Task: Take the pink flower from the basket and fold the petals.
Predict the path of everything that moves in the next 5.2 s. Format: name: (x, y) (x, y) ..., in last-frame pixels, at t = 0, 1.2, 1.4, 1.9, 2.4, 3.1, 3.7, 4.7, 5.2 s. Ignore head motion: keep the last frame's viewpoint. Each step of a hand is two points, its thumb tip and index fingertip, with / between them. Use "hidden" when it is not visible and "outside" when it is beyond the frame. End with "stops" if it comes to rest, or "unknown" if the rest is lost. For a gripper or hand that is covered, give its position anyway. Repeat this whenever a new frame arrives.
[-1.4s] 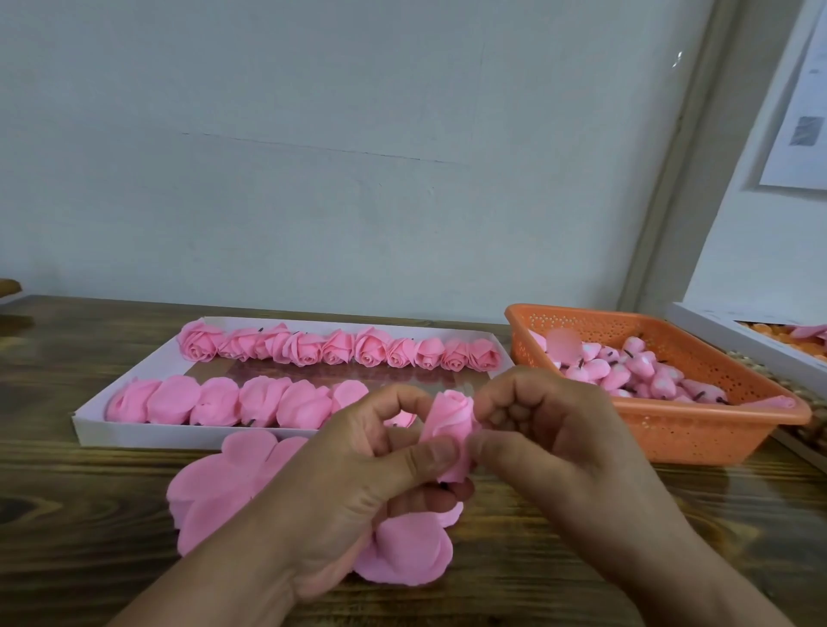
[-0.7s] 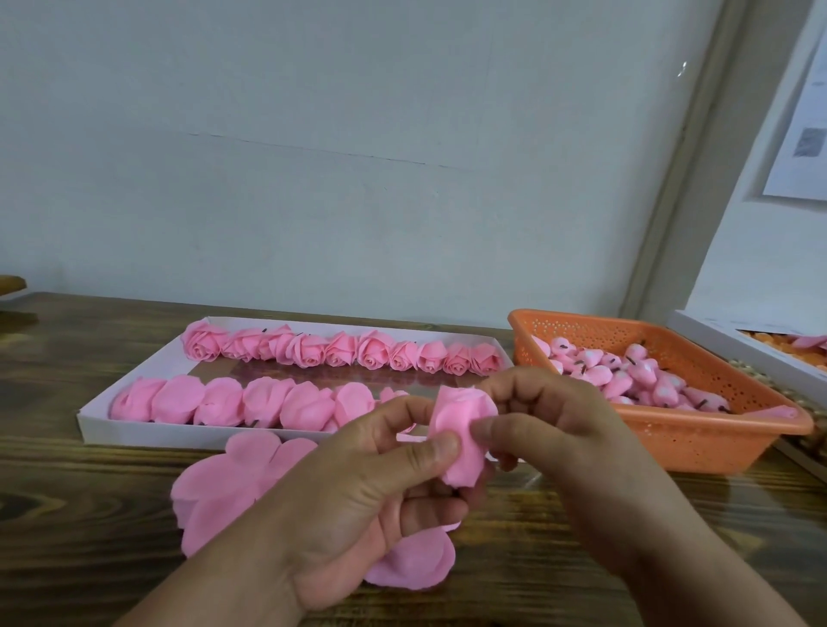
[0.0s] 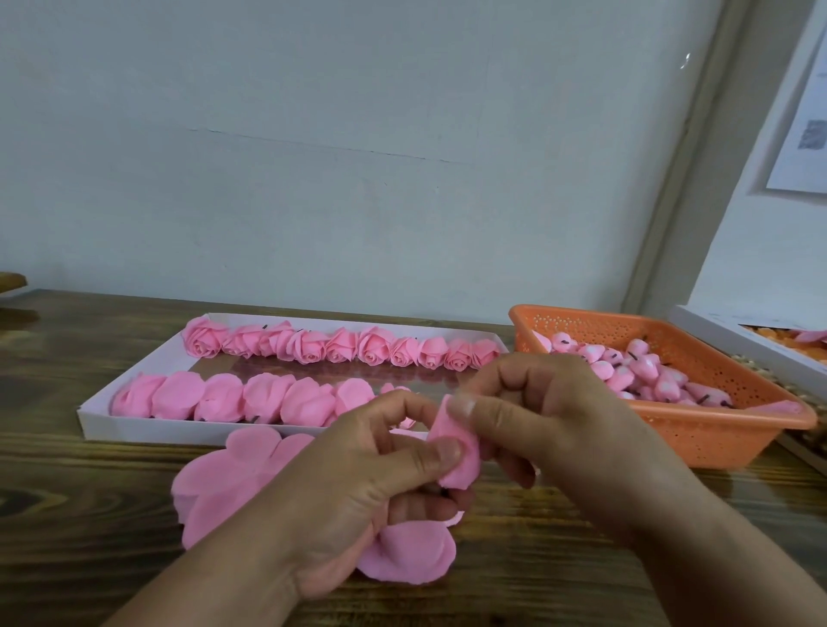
pink rose bud on a short stem: (456, 442) (452, 461) (449, 450) (442, 480) (477, 548) (444, 478) (491, 427) (502, 431) (508, 419)
pink five-petal sheet: hidden hidden hidden hidden (374, 483) (374, 483) (374, 483) (392, 469) (407, 470)
left hand: (470, 469)/(463, 436) (538, 521)/(529, 513) (488, 482)/(503, 527) (490, 516)/(483, 516) (528, 624)/(552, 542) (492, 512)/(529, 469) (307, 405)/(316, 405) (390, 401)/(398, 410) (395, 442)/(385, 441)
right hand: (433, 409)/(457, 430) (457, 458)/(434, 452) (435, 493)/(429, 444) (425, 481)/(446, 487) (455, 540)/(459, 544) (427, 491)/(416, 473) (495, 403)/(493, 420) (509, 407)/(506, 419) (518, 396)/(516, 412)

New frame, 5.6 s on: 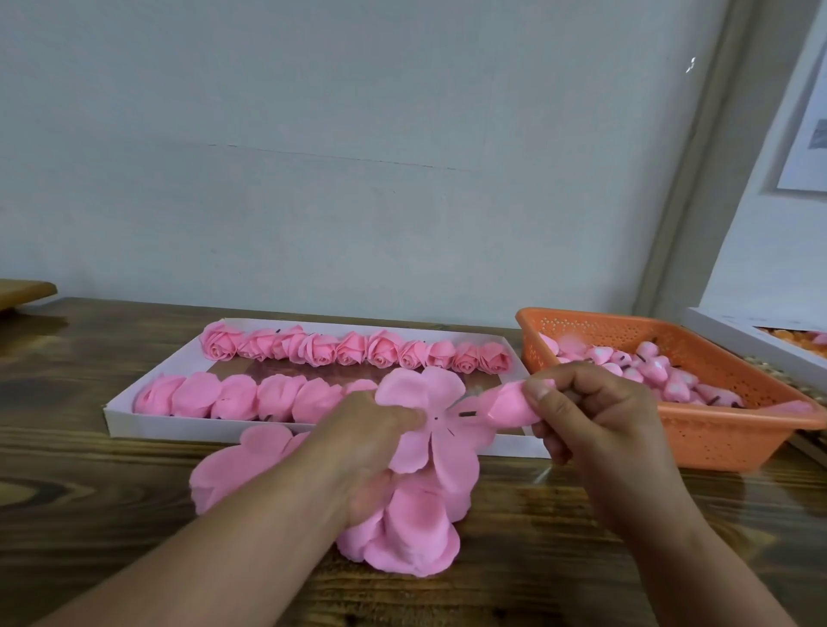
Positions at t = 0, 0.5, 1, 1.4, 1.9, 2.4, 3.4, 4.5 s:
pink rose bud on a short stem: (508, 405) (486, 428) (465, 444) (450, 450) (448, 455) (451, 455) (469, 437) (477, 425)
pink five-petal sheet: (435, 421) (455, 436) (437, 444) (420, 436) (427, 435) (439, 447) (450, 443) (462, 435)
left hand: (422, 418)/(422, 404) (436, 425)/(449, 424) (448, 443)/(462, 440) (429, 430)/(431, 435) (440, 412)/(459, 436) (479, 471)/(490, 453) (441, 406)/(466, 435) (459, 441)/(478, 439)
right hand: (534, 388)/(516, 398) (492, 413)/(486, 425) (468, 433)/(461, 441) (449, 442)/(457, 453) (446, 441)/(457, 461) (452, 450)/(445, 451) (479, 425)/(466, 421) (487, 415)/(487, 427)

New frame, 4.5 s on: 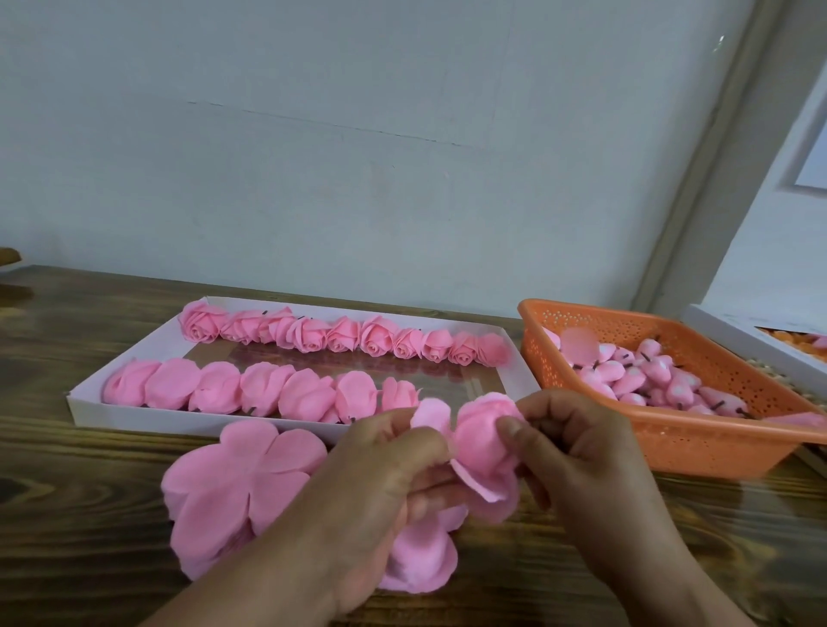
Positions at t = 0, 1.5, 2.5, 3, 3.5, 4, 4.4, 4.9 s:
pink rose bud on a short stem: (483, 436) (455, 472) (484, 460) (493, 477) (489, 487) (498, 499) (504, 482) (519, 466)
pink five-petal sheet: (476, 463) (457, 482) (487, 484) (500, 505) (496, 516) (506, 530) (505, 506) (515, 485)
left hand: (463, 453)/(482, 450) (436, 428)/(471, 449) (464, 455)/(492, 459) (485, 478)/(511, 492) (490, 484)/(512, 509) (496, 490)/(520, 510) (487, 480)/(525, 477) (500, 510)/(510, 467)
right hand: (494, 425)/(495, 440) (465, 468)/(466, 480) (481, 440)/(486, 447) (478, 443)/(491, 460) (487, 480)/(475, 466) (501, 480)/(476, 471) (494, 456)/(494, 471) (522, 441)/(505, 448)

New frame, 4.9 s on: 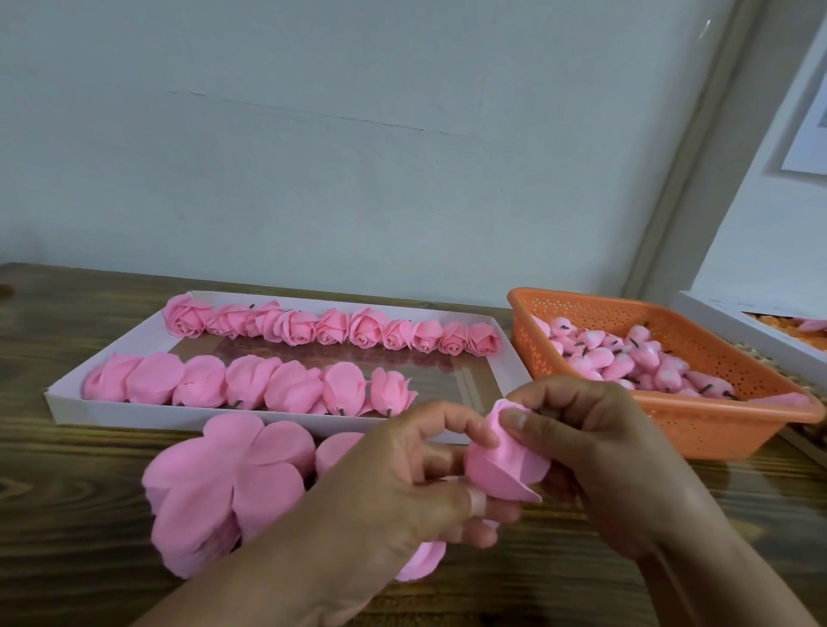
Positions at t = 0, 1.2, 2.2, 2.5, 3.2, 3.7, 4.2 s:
pink rose bud on a short stem: (504, 450) (508, 445) (500, 462) (493, 476) (485, 481) (481, 481) (480, 469)
pink five-petal sheet: (500, 469) (496, 481) (492, 497) (490, 511) (485, 513) (481, 513) (485, 506)
left hand: (486, 494)/(495, 451) (487, 471)/(491, 435) (466, 448)/(464, 454) (469, 462)/(464, 469) (477, 456)/(463, 477) (478, 453)/(463, 473) (495, 458)/(516, 479)
right hand: (507, 425)/(490, 432) (501, 424)/(488, 439) (477, 445)/(490, 462) (481, 455)/(475, 470) (480, 454)/(471, 472) (473, 448)/(468, 460) (473, 430)/(480, 452)

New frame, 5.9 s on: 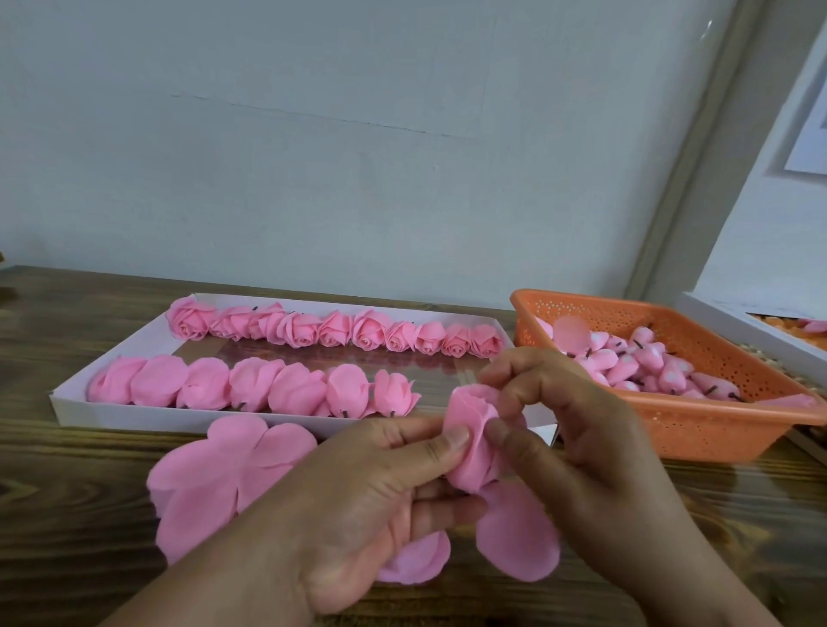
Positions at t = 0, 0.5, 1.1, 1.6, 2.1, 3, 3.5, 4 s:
pink rose bud on a short stem: (472, 437) (466, 434) (443, 417) (445, 424) (465, 437) (469, 429) (498, 442) (471, 403)
pink five-petal sheet: (487, 473) (480, 470) (459, 449) (465, 459) (483, 447) (479, 438) (502, 449) (471, 410)
left hand: (480, 446)/(518, 437) (481, 447)/(506, 445) (450, 418)/(474, 432) (451, 423)/(480, 432) (471, 441)/(500, 458) (499, 448)/(523, 443) (526, 457)/(541, 430) (458, 393)/(474, 435)
right hand: (486, 426)/(496, 437) (479, 425)/(483, 434) (510, 518)/(451, 490) (463, 510)/(441, 437) (464, 463)/(463, 467) (482, 446)/(498, 455) (523, 398)/(517, 408) (547, 407)/(536, 387)

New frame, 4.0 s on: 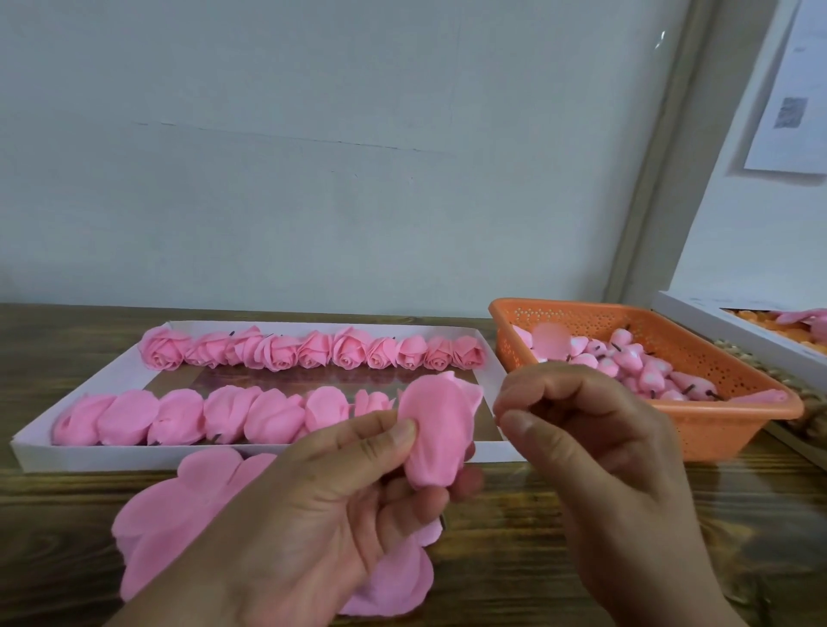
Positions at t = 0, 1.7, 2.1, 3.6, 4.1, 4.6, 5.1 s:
pink rose bud on a short stem: (438, 428) (454, 457) (452, 456) (466, 502) (464, 500) (443, 459) (440, 461)
pink five-petal sheet: (438, 436) (454, 464) (452, 464) (466, 508) (471, 506) (447, 465) (444, 466)
left hand: (426, 418)/(441, 462) (425, 531)/(501, 463) (420, 503)/(497, 423) (478, 552)/(501, 542) (472, 522)/(493, 511) (441, 446)/(468, 476) (439, 480)/(459, 477)
right hand: (511, 429)/(501, 407) (506, 473)/(480, 437) (495, 474)/(495, 451) (455, 478)/(462, 490) (440, 471)/(448, 472) (501, 375)/(475, 387) (439, 491)/(447, 421)

